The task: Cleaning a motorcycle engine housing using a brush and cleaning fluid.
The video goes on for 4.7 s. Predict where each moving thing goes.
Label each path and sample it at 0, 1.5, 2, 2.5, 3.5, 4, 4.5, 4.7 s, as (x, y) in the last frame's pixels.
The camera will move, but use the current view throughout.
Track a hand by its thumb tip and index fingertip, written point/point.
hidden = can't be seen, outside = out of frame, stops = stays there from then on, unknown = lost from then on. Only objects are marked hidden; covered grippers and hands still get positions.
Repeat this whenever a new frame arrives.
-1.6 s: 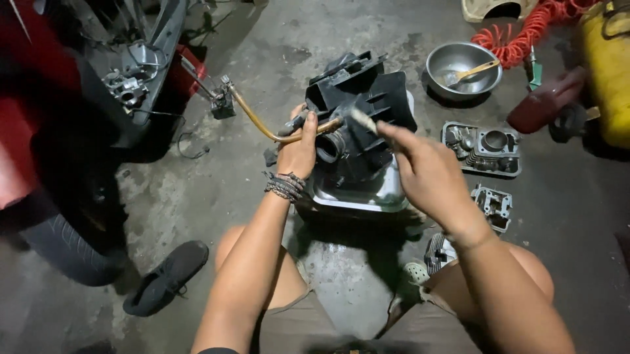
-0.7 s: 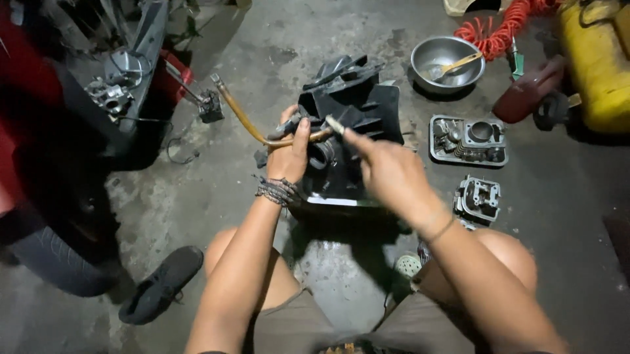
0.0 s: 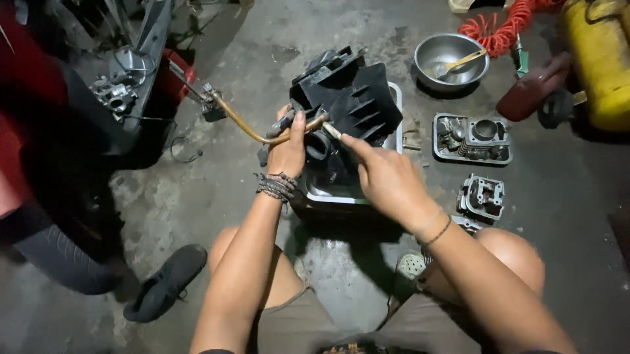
small white toothbrush: (338, 135) (350, 87) (340, 95) (336, 88) (341, 77) (356, 75) (347, 90) (332, 95)
left hand: (302, 109)/(291, 103) (320, 121)/(297, 116) (324, 125)/(296, 106) (333, 133)/(305, 109) (330, 131)/(308, 110) (335, 133)/(308, 108) (329, 129)/(307, 110) (327, 125)/(307, 108)
right hand: (367, 166)/(347, 139) (363, 117)/(356, 92) (353, 128)/(345, 101) (351, 119)/(349, 95) (367, 123)/(349, 83) (377, 119)/(363, 80) (376, 129)/(359, 94) (357, 137)/(338, 102)

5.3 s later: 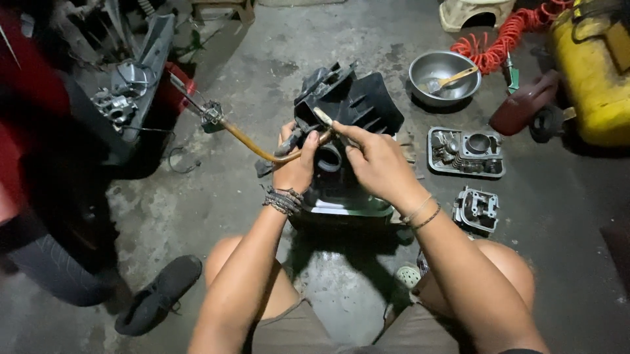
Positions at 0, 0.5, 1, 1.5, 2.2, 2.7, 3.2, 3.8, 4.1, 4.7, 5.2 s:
black plastic engine housing with amber hose: (345, 118) (340, 130) (340, 128) (345, 120) (349, 119) (345, 119) (345, 129) (345, 131) (344, 134) (347, 147) (344, 147)
small white toothbrush: (329, 121) (330, 103) (333, 101) (326, 115) (331, 111) (331, 108) (338, 114) (347, 114) (358, 105) (429, 76) (409, 115)
left hand: (316, 130)/(298, 123) (321, 137)/(303, 125) (326, 141)/(308, 127) (320, 135)/(305, 126) (323, 137)/(306, 125) (321, 135)/(303, 125) (317, 136)/(301, 126) (319, 137)/(303, 126) (317, 137)/(303, 123) (304, 139)/(306, 113) (299, 139)/(300, 115)
right hand: (355, 152)/(338, 127) (351, 137)/(338, 111) (352, 137)/(340, 108) (347, 152)/(333, 122) (354, 155)/(337, 118) (356, 149)/(336, 117) (355, 151)/(342, 118) (371, 151)/(352, 118) (383, 142)/(366, 117) (446, 98)/(435, 91) (415, 119)/(412, 126)

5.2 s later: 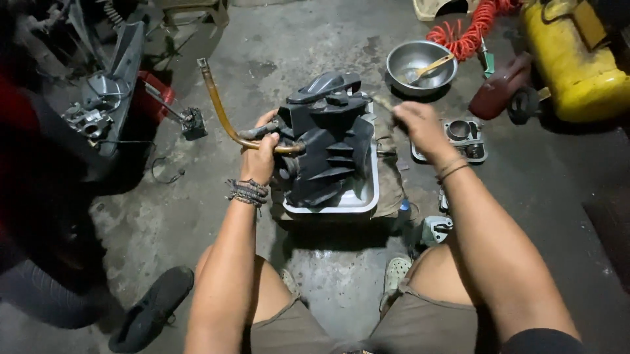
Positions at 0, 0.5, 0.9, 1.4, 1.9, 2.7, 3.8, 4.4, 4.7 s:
small white toothbrush: (388, 105) (378, 106) (385, 107) (381, 111) (379, 101) (396, 100) (372, 110) (370, 111) (377, 110)
right hand: (393, 109)/(392, 117) (388, 109)/(389, 120) (395, 108)/(395, 120) (394, 108)/(393, 119) (386, 103)/(386, 112) (406, 103)/(404, 111) (375, 110)/(389, 124) (379, 111)/(387, 124) (375, 109)/(396, 119)

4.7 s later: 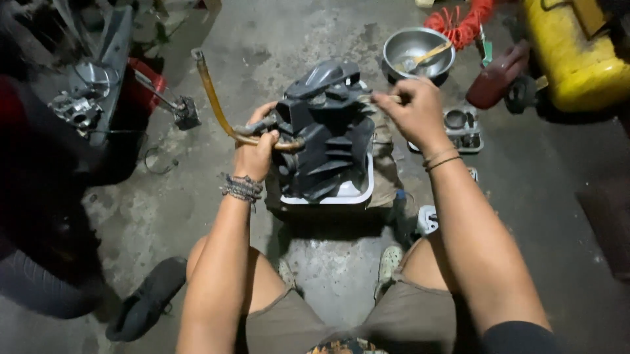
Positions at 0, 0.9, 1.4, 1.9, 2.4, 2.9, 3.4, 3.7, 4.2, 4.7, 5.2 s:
small white toothbrush: (374, 98) (378, 90) (356, 100) (377, 88) (360, 100) (370, 100) (378, 91) (381, 93) (342, 106) (338, 101) (351, 87)
right hand: (371, 97)/(393, 107) (383, 87)/(403, 100) (359, 99)/(380, 108) (383, 84)/(407, 96) (363, 100)/(384, 103) (376, 103)/(398, 103) (383, 93)/(405, 97) (385, 97)/(405, 101) (352, 102)/(379, 97) (352, 104)/(366, 100) (366, 90)/(383, 86)

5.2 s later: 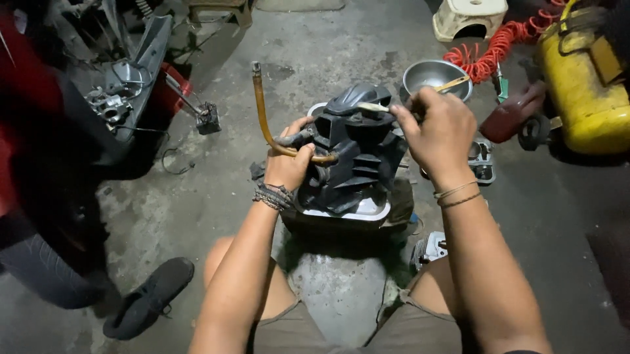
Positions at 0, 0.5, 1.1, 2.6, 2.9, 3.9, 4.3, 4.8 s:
small white toothbrush: (382, 109) (375, 109) (365, 115) (403, 115) (397, 119) (410, 112) (406, 120) (419, 120)
left hand: (314, 146)/(314, 117) (311, 146)/(312, 117) (303, 153)/(311, 120) (306, 152)/(311, 120) (310, 154)/(316, 121) (309, 152)/(313, 121) (306, 155)/(313, 121) (305, 157)/(314, 122)
right hand: (397, 114)/(414, 111) (389, 107)/(401, 104) (377, 111)/(394, 110) (416, 114)/(432, 117) (421, 115)/(422, 116) (435, 129)/(431, 118) (427, 128)/(422, 123) (444, 125)/(436, 119)

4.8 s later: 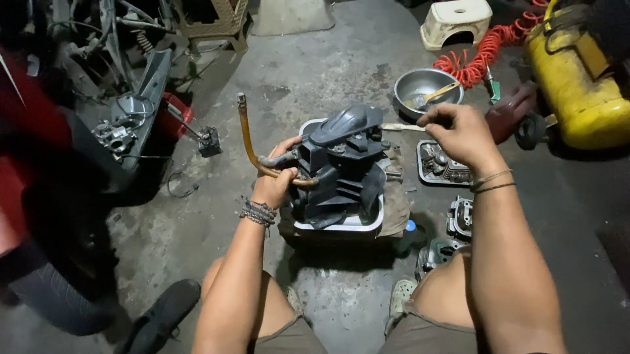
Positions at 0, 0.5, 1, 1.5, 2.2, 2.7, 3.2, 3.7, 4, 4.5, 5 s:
black plastic engine housing with amber hose: (338, 167) (338, 167) (339, 166) (340, 164) (342, 160) (343, 162) (344, 159) (346, 156) (341, 158) (345, 156) (340, 155)
small white toothbrush: (406, 127) (395, 132) (406, 128) (396, 116) (420, 103) (367, 136) (364, 133) (376, 133) (363, 140) (376, 120) (346, 136)
left hand: (296, 171)/(303, 136) (297, 170)/(304, 135) (297, 171)/(303, 136) (299, 168)/(302, 136) (299, 167)/(302, 133) (301, 166)/(304, 134) (314, 164)/(310, 135) (315, 161)/(307, 134) (314, 159)/(305, 135) (315, 158)/(305, 135) (317, 155)/(302, 137)
right hand: (429, 130)/(421, 125) (412, 136)/(407, 132) (427, 130)/(424, 127) (417, 125)/(415, 115) (431, 111)/(431, 105) (396, 144)/(394, 140) (387, 148)/(384, 150) (409, 143)/(404, 144) (394, 151)/(389, 152) (404, 142)/(397, 131) (367, 156)/(365, 146)

